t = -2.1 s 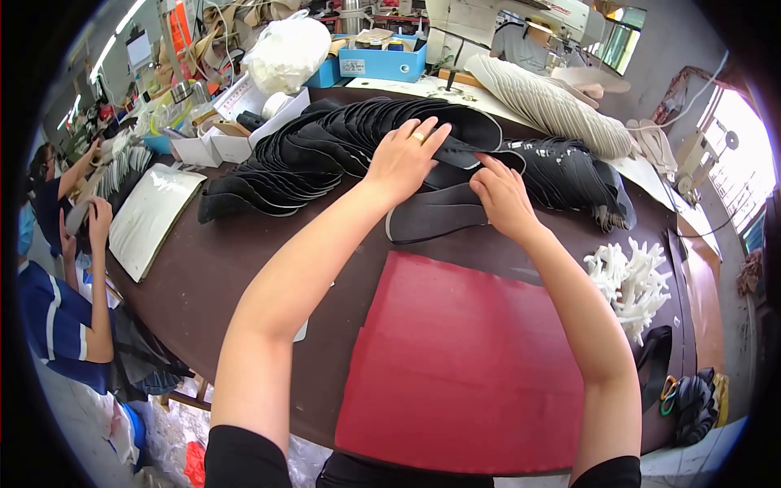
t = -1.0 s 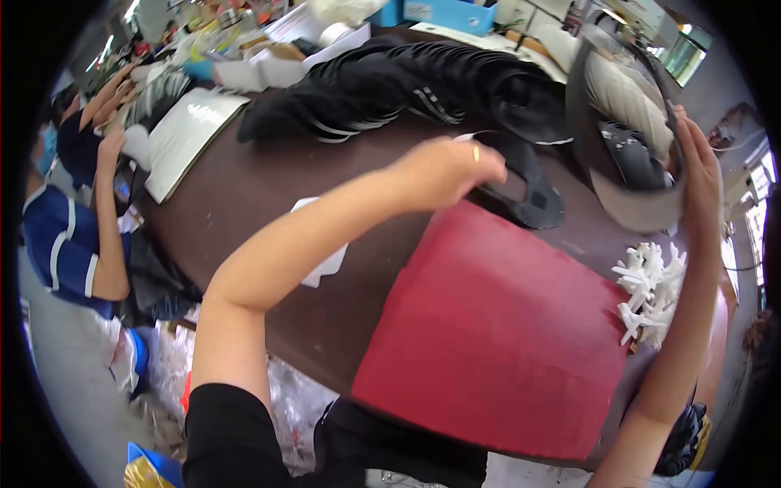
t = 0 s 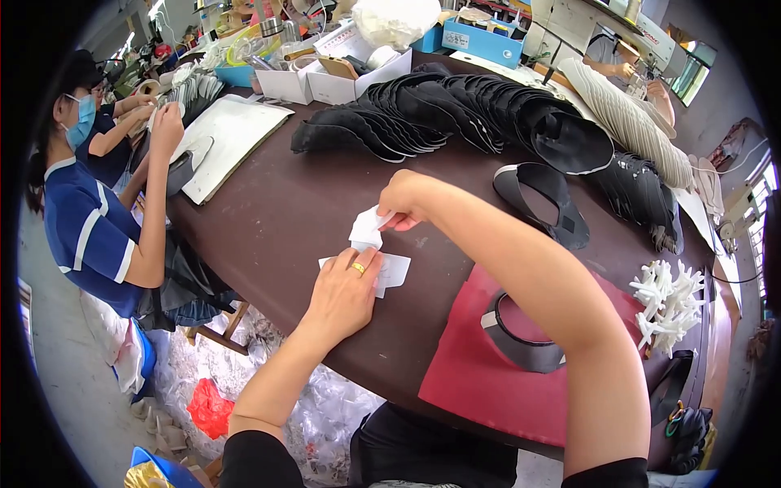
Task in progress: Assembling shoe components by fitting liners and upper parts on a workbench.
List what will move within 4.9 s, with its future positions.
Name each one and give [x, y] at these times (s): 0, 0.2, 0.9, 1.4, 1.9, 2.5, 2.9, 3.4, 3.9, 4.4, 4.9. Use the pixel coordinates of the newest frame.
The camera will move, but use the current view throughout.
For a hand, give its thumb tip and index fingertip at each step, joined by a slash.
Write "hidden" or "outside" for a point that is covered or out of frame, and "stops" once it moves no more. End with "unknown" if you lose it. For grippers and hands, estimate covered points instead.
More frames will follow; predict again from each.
gray shoe upper with white toe: [519, 339] [519, 339] [519, 339] [589, 321] [596, 320] [589, 323] [577, 318] [561, 310] [529, 310] [543, 352] [538, 369]
white heel reinforcement patch: [369, 226] [369, 226] [545, 370] [630, 445] [647, 421] [630, 448] [621, 437] [593, 403] [583, 431] [575, 429] [533, 448]
left hand: [372, 280]/[380, 258] [371, 281]/[377, 258] [471, 336]/[478, 306] [613, 428]/[638, 396] [620, 449]/[647, 411] [621, 431]/[612, 429] [618, 437]/[611, 432] [595, 401]/[596, 387] [601, 402]/[615, 367] [546, 427]/[548, 412] [546, 421]/[552, 402]
right hand: [383, 217]/[381, 218] [383, 210]/[377, 212] [554, 377]/[546, 362] [636, 442]/[659, 422] [645, 429]/[670, 415] [672, 430]/[693, 416] [646, 414]/[649, 402] [625, 411]/[623, 403] [605, 415]/[610, 413] [635, 419]/[626, 418] [585, 417]/[578, 419]

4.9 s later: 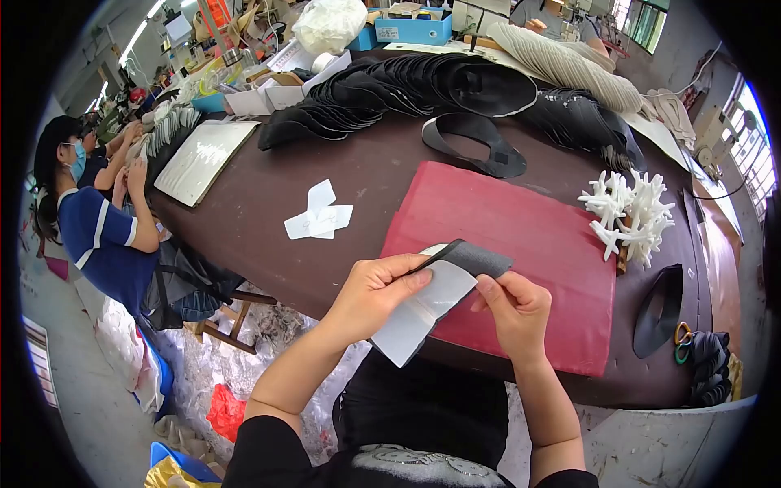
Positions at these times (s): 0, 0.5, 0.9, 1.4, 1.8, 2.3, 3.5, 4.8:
gray shoe upper with white toe: [451, 266] [427, 275] [430, 285] [450, 238] [509, 240] [512, 243] [512, 243] [529, 251]
white heel reinforcement patch: [422, 311] [462, 302] [476, 287] [489, 271] [498, 261] [499, 256] [499, 256] [528, 275]
left hand: [423, 278]/[434, 267] [445, 350]/[484, 375] [454, 242]/[484, 246] [456, 208]/[453, 190] [482, 281]/[499, 270] [490, 286]/[508, 279] [522, 274]/[542, 267] [509, 259]/[524, 248]
right hand: [478, 283]/[475, 289] [502, 259]/[495, 255] [501, 278]/[504, 265] [588, 225]/[591, 216] [612, 228]/[616, 229] [612, 229]/[614, 226] [617, 229]/[619, 225] [553, 283]/[554, 262]

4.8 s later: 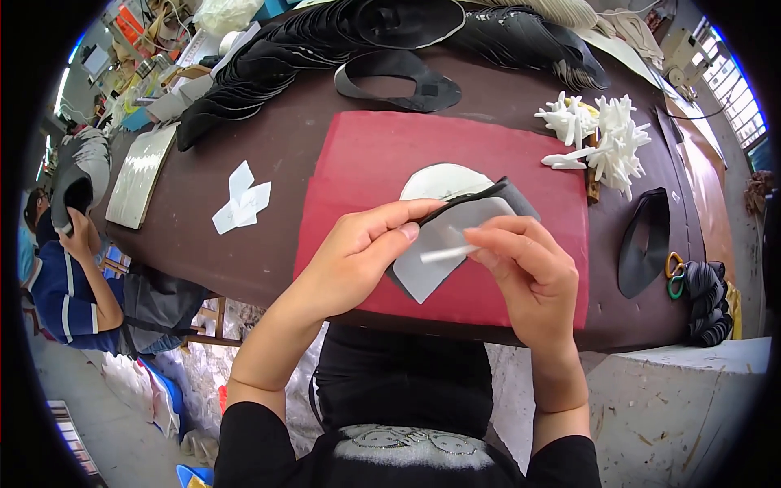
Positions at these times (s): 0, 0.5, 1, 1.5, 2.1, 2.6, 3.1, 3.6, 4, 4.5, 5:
gray shoe upper with white toe: [454, 207] [453, 217] [457, 209] [450, 214] [434, 223] [403, 245] [369, 228] [381, 262] [460, 250] [464, 238] [464, 238]
white heel reinforcement patch: [445, 248] [437, 270] [442, 268] [441, 270] [433, 258] [433, 278] [402, 248] [331, 265] [397, 204] [454, 156] [454, 156]
white foam strip: [447, 254] [433, 243] [443, 231] [454, 227] [433, 225] [386, 271] hidden hidden hidden hidden hidden
left hand: [408, 234]/[435, 210] [407, 247]/[436, 229] [429, 245]/[444, 221] [437, 248]/[447, 221] [397, 248]/[398, 225] [358, 275]/[360, 242] [370, 288]/[370, 252] [257, 312]/[317, 199] [413, 186]/[421, 130] [187, 282]/[153, 257] [108, 269]/[98, 256]
right hand: [479, 258]/[473, 230] [466, 246]/[466, 232] [468, 231]/[473, 220] [474, 239]/[482, 218] [468, 229]/[475, 214] [399, 269]/[399, 257] [392, 230]/[397, 219] [473, 220]/[459, 217] [476, 318]/[482, 351] [508, 283]/[513, 313] [492, 297]/[501, 310]

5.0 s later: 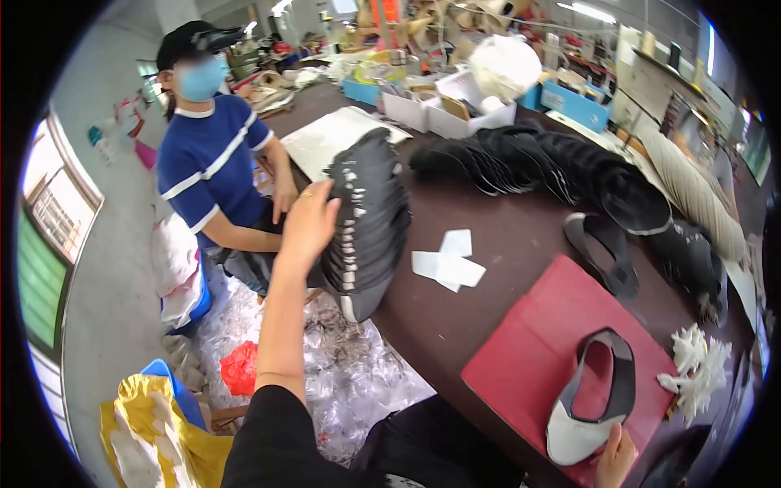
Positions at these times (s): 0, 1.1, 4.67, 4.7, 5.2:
left hand: [349, 205]/[341, 181] [603, 375]/[628, 356] [588, 382]/[598, 359] [587, 383]/[597, 362] [586, 377]/[590, 358]
right hand: [607, 429]/[599, 441] [646, 441]/[644, 440] [619, 418]/[627, 404] [620, 418]/[627, 405] [623, 420]/[629, 410]

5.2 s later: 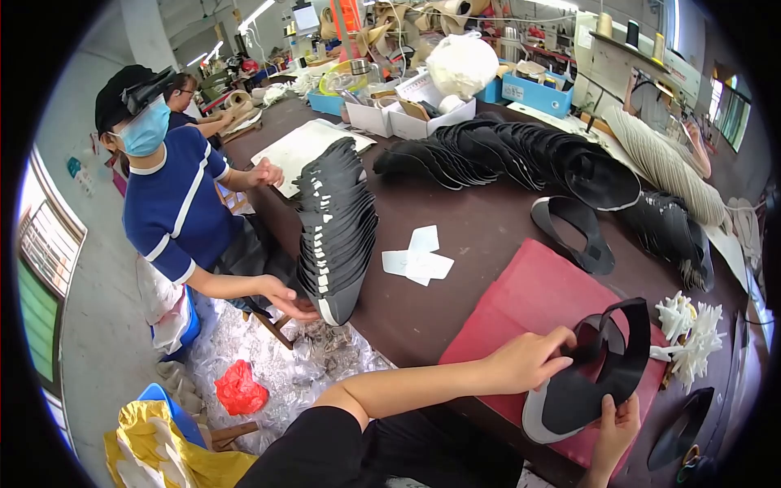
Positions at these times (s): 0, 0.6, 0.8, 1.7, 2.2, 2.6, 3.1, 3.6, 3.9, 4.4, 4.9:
gray shoe upper with white toe: [571, 384] [571, 384] [571, 384] [571, 384] [575, 407] [589, 367] [595, 341] stops
black shoe liner: [592, 378] [585, 384] [585, 386] [619, 374] [595, 371] [657, 332] [651, 310] [605, 349] [597, 356] stops
left hand: [561, 358]/[564, 339] [455, 303]/[453, 294] [434, 327]/[429, 330] [524, 450]/[525, 445] [535, 463]/[546, 449] [559, 440]/[568, 419] [630, 290]/[634, 267] [587, 339]/[592, 318] [577, 358]/[578, 332] [575, 359]/[574, 335] [570, 358]/[571, 339]
right hand: [610, 399]/[616, 387] [601, 404]/[606, 392] [600, 408]/[606, 396] [634, 400]/[639, 384] [615, 384]/[618, 366] [686, 327]/[698, 304] [684, 312]/[687, 292] [629, 364]/[630, 353] [614, 375]/[622, 360] [611, 375]/[618, 364] [610, 376]/[617, 366]

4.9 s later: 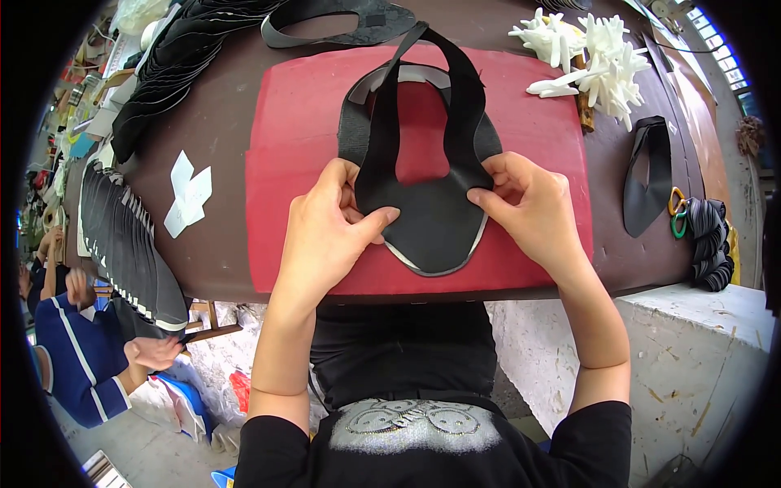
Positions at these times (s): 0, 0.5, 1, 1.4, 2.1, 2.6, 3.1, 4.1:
gray shoe upper with white toe: [420, 161] [420, 161] [417, 170] [417, 174] [401, 182] [435, 132] [447, 123] [467, 112]
black shoe liner: [425, 185] [416, 191] [413, 192] [418, 182] [396, 196] [424, 134] [436, 118] [460, 100]
left hand: [383, 217]/[365, 188] [451, 275]/[464, 235] [468, 265]/[467, 215] [469, 257]/[466, 205] [457, 243]/[464, 201] [474, 198]/[465, 171] [487, 178]/[475, 154] [499, 174]/[494, 143]
right hand: [483, 198]/[486, 174] [492, 193]/[487, 171] [493, 162]/[492, 144] [501, 142]/[486, 119] [508, 146]/[499, 126] [520, 127]/[500, 97] [528, 124]/[527, 116] [537, 131]/[537, 120]

